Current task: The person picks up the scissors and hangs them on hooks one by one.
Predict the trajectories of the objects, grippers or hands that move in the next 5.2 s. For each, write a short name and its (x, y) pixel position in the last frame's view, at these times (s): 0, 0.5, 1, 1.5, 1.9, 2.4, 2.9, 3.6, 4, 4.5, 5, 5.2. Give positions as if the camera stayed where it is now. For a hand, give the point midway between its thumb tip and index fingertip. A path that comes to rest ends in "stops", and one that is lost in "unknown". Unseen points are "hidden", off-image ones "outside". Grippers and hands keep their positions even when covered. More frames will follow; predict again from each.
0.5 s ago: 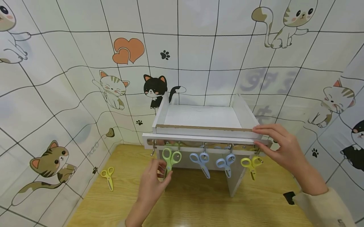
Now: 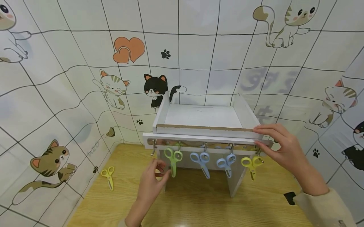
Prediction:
yellow scissors: (109, 176) (109, 176) (109, 176) (109, 175) (109, 174) (114, 174) (116, 165) (119, 142) (123, 138) (135, 142) (144, 152) (146, 155)
left hand: (170, 169) (141, 165) (114, 172) (112, 183) (114, 183) (114, 183) (117, 171) (120, 151) (124, 147) (134, 153) (141, 162) (143, 165)

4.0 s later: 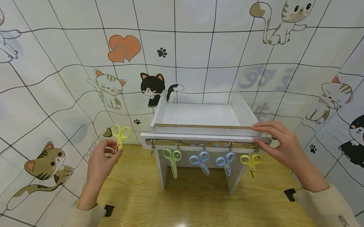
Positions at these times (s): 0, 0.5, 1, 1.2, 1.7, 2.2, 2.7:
yellow scissors: (120, 139) (133, 143) (141, 153) (144, 155) (144, 158) (145, 159) (150, 161)
left hand: (121, 148) (131, 154) (139, 163) (141, 166) (144, 168) (147, 168) (150, 165)

